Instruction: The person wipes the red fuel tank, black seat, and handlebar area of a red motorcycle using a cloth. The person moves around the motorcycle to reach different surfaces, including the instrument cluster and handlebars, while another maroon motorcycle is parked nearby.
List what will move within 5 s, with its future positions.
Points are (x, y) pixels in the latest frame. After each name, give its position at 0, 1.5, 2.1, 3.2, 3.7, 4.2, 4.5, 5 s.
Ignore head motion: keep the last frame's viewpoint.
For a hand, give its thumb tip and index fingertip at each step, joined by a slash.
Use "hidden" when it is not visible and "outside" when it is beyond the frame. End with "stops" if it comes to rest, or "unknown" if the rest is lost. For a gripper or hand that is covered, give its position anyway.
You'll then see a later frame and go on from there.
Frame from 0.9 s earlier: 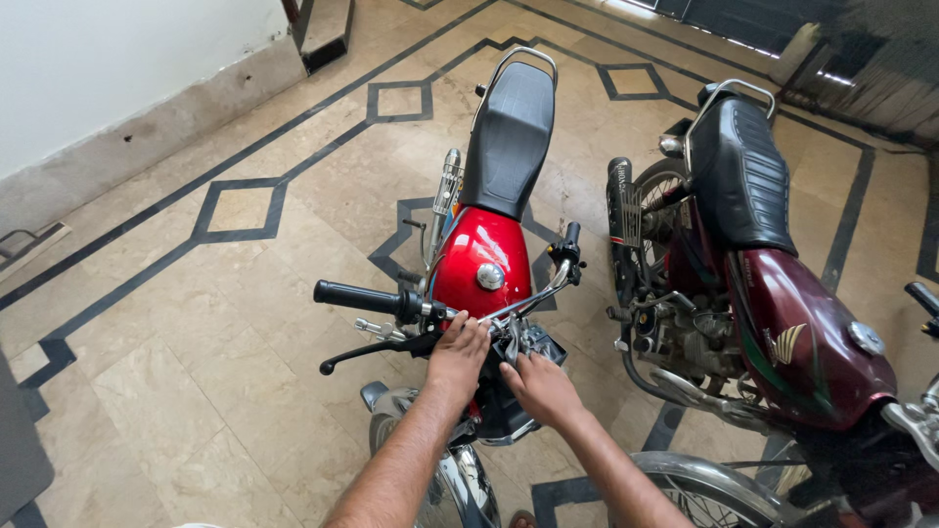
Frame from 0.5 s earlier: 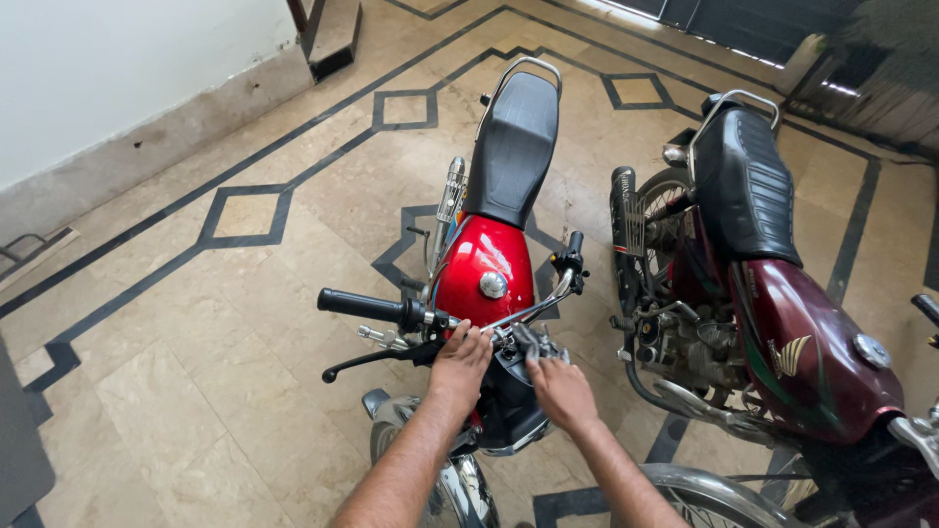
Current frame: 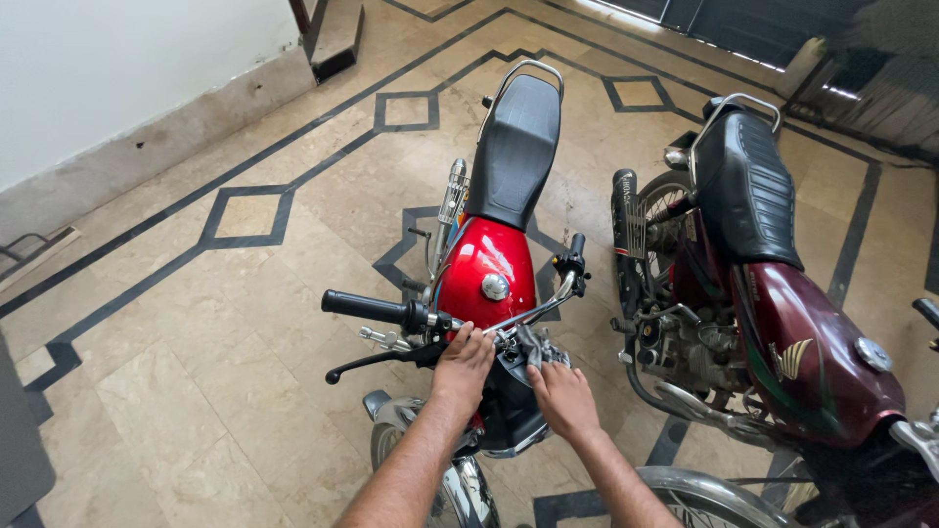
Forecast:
gray cleaning cloth: (541, 352) (539, 343) (523, 359) (517, 370) (514, 356) (525, 354) stops
right hand: (531, 376)/(541, 370) (527, 360)/(530, 349) (531, 387)/(543, 371) (525, 413)/(519, 393) (522, 395)/(528, 370) (521, 385)/(531, 367) (511, 388)/(520, 369) (519, 401)/(527, 377)

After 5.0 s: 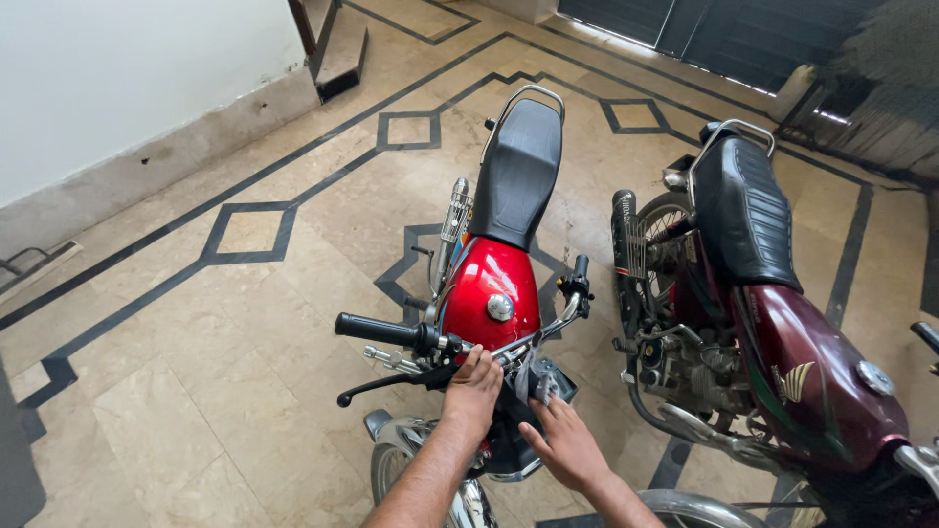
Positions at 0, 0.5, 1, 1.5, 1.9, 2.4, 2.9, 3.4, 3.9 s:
gray cleaning cloth: (534, 381) (541, 382) (543, 380) (541, 373) (549, 367) (545, 376) (541, 381) stops
right hand: (527, 427)/(535, 402) (528, 424)/(537, 402) (534, 415)/(541, 395) (539, 406)/(538, 387) (544, 398)/(545, 384) (544, 409)/(545, 403) (539, 410)/(542, 410) (542, 416)/(538, 404) (550, 417)/(546, 409)

